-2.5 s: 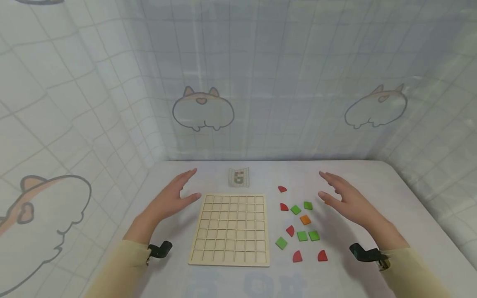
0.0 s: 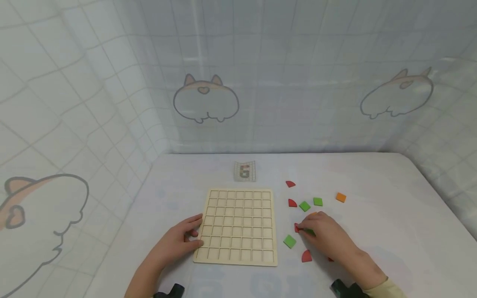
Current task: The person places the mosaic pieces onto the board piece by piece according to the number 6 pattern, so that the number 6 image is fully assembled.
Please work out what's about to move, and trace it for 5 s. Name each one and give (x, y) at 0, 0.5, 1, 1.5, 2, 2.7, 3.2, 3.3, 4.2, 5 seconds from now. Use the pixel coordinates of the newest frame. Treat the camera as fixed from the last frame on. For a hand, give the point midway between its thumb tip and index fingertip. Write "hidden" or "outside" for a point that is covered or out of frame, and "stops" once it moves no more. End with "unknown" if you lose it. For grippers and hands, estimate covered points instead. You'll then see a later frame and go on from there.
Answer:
red quarter-circle mosaic tile: (297, 228) (297, 228) (291, 216) (268, 206) (254, 201) (247, 201) stops
right hand: (293, 235) (292, 235) (285, 223) (262, 211) (248, 207) (241, 209) (239, 209) (239, 209) (259, 207) (284, 212)

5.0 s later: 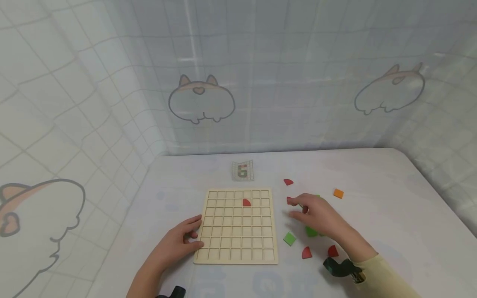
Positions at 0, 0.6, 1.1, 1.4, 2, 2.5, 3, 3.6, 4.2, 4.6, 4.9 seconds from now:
orange square mosaic tile: (338, 193) (338, 193) (338, 193) (338, 193) (335, 192) (319, 189) (292, 193) (264, 198) (245, 201) (240, 201) (238, 202)
right hand: (283, 210) (313, 205) (332, 197) (337, 197) (333, 198) (317, 195) (289, 198) (260, 203) (240, 205) (237, 208) (235, 209)

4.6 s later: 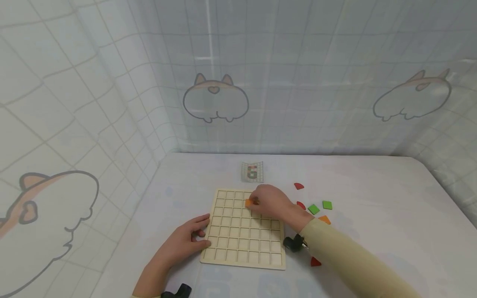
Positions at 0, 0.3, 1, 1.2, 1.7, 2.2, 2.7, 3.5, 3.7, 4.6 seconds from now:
red quarter-circle mosaic tile: (315, 262) (315, 262) (315, 262) (315, 262) (315, 262) (315, 262) (315, 262) (316, 261) (316, 261) (301, 234)
right hand: (245, 209) (243, 210) (243, 207) (251, 202) (278, 206) (300, 222) (310, 241) (310, 266) (310, 267) (296, 239)

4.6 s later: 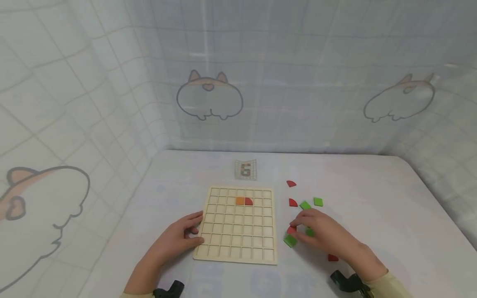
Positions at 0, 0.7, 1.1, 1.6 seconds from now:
red quarter-circle mosaic tile: (291, 230) (260, 208) (247, 203) (236, 199)
right hand: (287, 235) (254, 213) (242, 207) (228, 204)

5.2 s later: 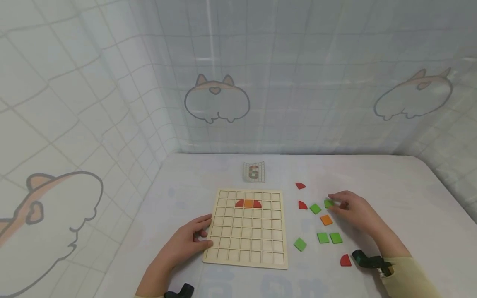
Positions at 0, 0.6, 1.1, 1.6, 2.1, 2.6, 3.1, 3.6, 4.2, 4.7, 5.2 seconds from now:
green square mosaic tile: (329, 204) (331, 205) (323, 202) (294, 204) (265, 208) (247, 208) (240, 211) stops
right hand: (325, 205) (325, 209) (318, 206) (287, 209) (259, 211) (240, 212) (233, 215) (232, 218) (235, 218) (253, 212) (278, 212)

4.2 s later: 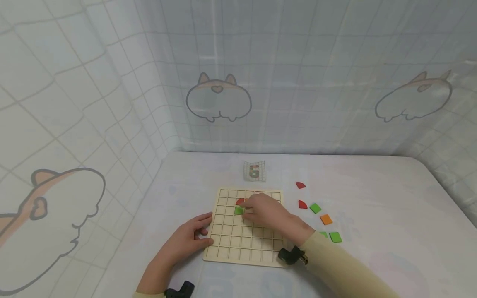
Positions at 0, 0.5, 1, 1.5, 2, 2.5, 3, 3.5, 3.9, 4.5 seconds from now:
orange square mosaic tile: (326, 219) (326, 219) (326, 219) (326, 219) (326, 219) (325, 221) (325, 221) (319, 217) (305, 213) (276, 213)
right hand: (236, 216) (254, 211) (278, 212) (306, 214) (318, 220) (318, 223) (319, 224) (313, 221) (300, 217) (269, 216)

